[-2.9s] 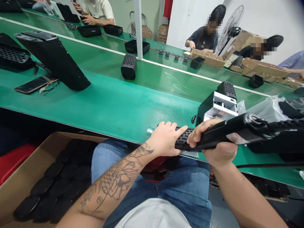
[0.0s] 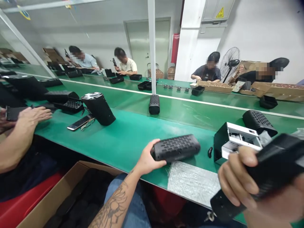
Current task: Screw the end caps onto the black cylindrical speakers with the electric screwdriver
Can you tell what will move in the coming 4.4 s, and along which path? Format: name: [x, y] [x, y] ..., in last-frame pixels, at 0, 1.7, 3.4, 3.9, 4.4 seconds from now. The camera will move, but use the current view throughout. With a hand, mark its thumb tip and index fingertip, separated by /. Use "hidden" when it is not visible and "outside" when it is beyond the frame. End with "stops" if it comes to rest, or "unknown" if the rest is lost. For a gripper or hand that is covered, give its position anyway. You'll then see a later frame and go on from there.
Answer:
black electric screwdriver: [261, 177] outside hidden hidden outside
black perforated cylindrical speaker: [176, 148] [194, 118] stops
black perforated cylindrical speaker: [154, 104] [183, 146] [204, 186] [205, 189] [205, 189]
left hand: [166, 161]/[161, 140] [169, 163]/[161, 138] [187, 201]/[184, 171] [204, 214]/[210, 214] [201, 213]/[199, 186]
right hand: outside/[242, 160] outside/[291, 145] unknown

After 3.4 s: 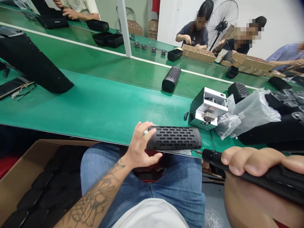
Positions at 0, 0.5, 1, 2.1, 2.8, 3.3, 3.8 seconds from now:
black electric screwdriver: hidden hidden [250, 178] [246, 147] [252, 140] [243, 107] [237, 137]
left hand: [161, 153]/[158, 131] [173, 159]/[177, 157] [170, 159]/[171, 140] [156, 151]/[156, 125] stops

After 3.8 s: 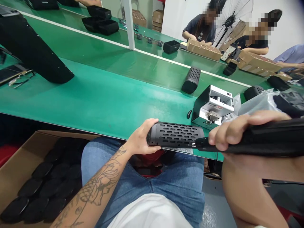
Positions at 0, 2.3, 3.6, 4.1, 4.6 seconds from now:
black electric screwdriver: [257, 139] hidden [225, 130] [254, 109] hidden
left hand: [158, 146]/[159, 120] [159, 148]/[159, 121] [164, 152]/[156, 127] [180, 183]/[197, 180] [191, 148]/[186, 123]

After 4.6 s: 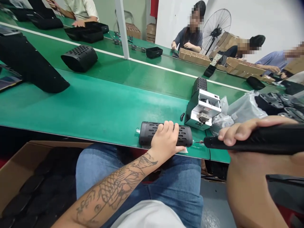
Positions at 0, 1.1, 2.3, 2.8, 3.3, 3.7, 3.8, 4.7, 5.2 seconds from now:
black electric screwdriver: hidden [228, 132] hidden [212, 124] [201, 126] [218, 123] [221, 119] [192, 122] [174, 124]
left hand: [184, 150]/[178, 126] [185, 148]/[176, 124] [166, 150]/[170, 124] [166, 148]/[169, 124] [167, 149]/[168, 125] [166, 149]/[169, 125] [167, 149]/[169, 125] [158, 151]/[155, 124] [158, 153]/[156, 127]

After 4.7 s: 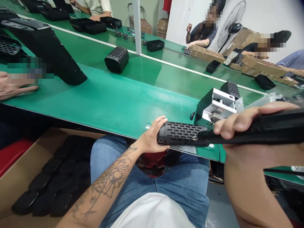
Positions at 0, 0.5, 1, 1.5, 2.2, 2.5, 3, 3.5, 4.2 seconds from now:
black electric screwdriver: [218, 119] [200, 120] [188, 119] [213, 112] [197, 113] [186, 119] [181, 115] [186, 112] [263, 104]
black perforated cylindrical speaker: [183, 134] [175, 134] [174, 134] [177, 135] [168, 84] [172, 71] [184, 52] [192, 79] [192, 79]
black perforated cylindrical speaker: [117, 60] [117, 60] [117, 60] [117, 60] [117, 60] [117, 60] [117, 60] [141, 50] [169, 99]
left hand: [167, 147]/[168, 120] [167, 148]/[168, 123] [167, 148]/[168, 123] [167, 148]/[168, 123] [153, 106]/[145, 93] [155, 95]/[145, 85] [177, 81]/[167, 71] [137, 70]/[119, 59] [151, 117]/[144, 96]

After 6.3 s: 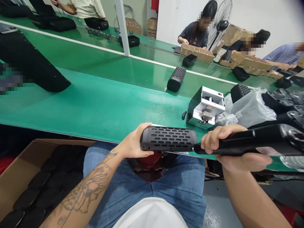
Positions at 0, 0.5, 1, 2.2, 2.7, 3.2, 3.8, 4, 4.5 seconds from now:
black electric screwdriver: [247, 142] [238, 103] hidden [207, 135] [235, 105] [218, 138] [160, 130] [158, 129] [148, 124]
black perforated cylindrical speaker: [169, 139] [169, 138] [168, 139] [164, 140] [168, 139] [166, 140] [156, 141] stops
right hand: [275, 159]/[226, 138] [252, 96]/[234, 98] unknown

